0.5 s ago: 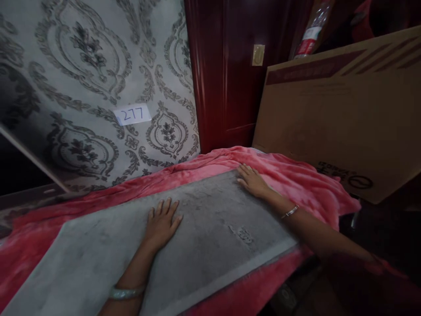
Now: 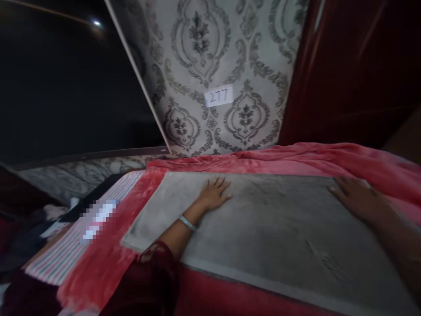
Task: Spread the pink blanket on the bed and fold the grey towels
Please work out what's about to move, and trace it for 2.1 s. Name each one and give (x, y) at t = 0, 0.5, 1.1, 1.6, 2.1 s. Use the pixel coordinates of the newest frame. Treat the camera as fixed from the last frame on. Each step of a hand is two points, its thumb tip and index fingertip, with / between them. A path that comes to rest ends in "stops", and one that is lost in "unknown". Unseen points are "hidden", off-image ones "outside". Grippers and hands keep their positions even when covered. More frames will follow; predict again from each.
left hand: (228, 195)/(226, 182) (174, 181)/(170, 176) (235, 192)/(234, 180) (173, 179)/(172, 174) (188, 185)/(185, 178)

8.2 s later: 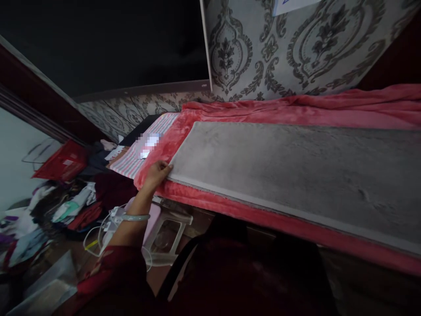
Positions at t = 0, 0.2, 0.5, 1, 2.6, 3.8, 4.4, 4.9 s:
grey towel: (289, 165) (291, 165) (291, 166) (284, 166) (289, 172) (280, 169) (283, 170) (288, 159)
left hand: (174, 166)/(168, 168) (173, 164)/(167, 168) (173, 164)/(168, 168) (172, 164)/(167, 169) (195, 123)/(195, 126) (194, 124)/(193, 128) (195, 122)/(194, 125) (197, 124)/(195, 125)

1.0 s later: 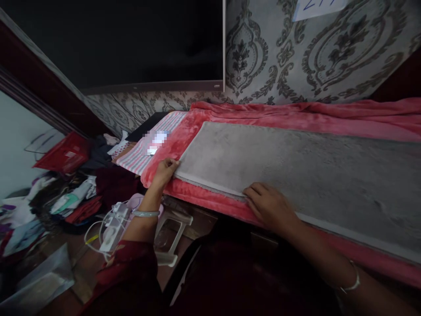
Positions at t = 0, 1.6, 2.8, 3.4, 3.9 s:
grey towel: (296, 171) (298, 178) (288, 174) (291, 175) (300, 164)
left hand: (181, 162)/(176, 166) (204, 123)/(204, 125) (203, 123)/(201, 127) (205, 122)/(203, 124) (210, 123)/(206, 124)
right hand: (248, 196)/(246, 198) (228, 201)/(216, 180) (244, 137)/(250, 128) (237, 198)/(226, 177) (251, 180)/(246, 163)

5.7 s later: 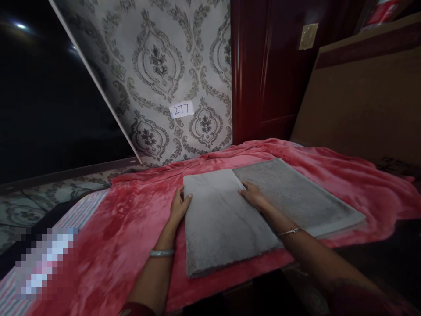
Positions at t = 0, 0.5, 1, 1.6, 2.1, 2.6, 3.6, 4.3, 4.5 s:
grey towel: (253, 206) (252, 206) (250, 209) (248, 204) (248, 204) (248, 204) (250, 201) (233, 208) (233, 206)
left hand: (190, 193)/(185, 187) (191, 197)/(188, 201) (191, 196)/(188, 196) (198, 188)/(199, 180) (230, 179)/(226, 170) (228, 177)/(226, 169) (244, 201)/(238, 186) (218, 178)/(216, 179) (213, 176)/(213, 173)
right hand: (239, 191)/(234, 183) (239, 191)/(238, 182) (243, 195)/(242, 181) (231, 218)/(226, 200) (228, 229)/(223, 208) (276, 218)/(262, 209) (323, 190)/(322, 194) (237, 244)/(224, 231) (237, 241)/(221, 230)

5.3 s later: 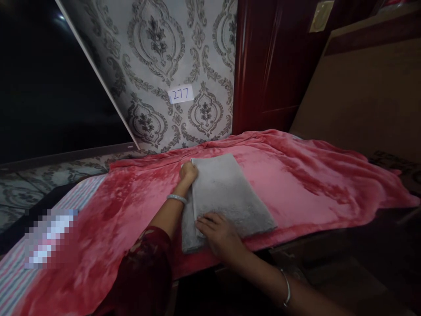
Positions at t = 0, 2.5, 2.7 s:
grey towel: (222, 197) (199, 198) (200, 197)
right hand: (206, 230)/(194, 225) (217, 190)/(212, 181) (236, 191)/(234, 197)

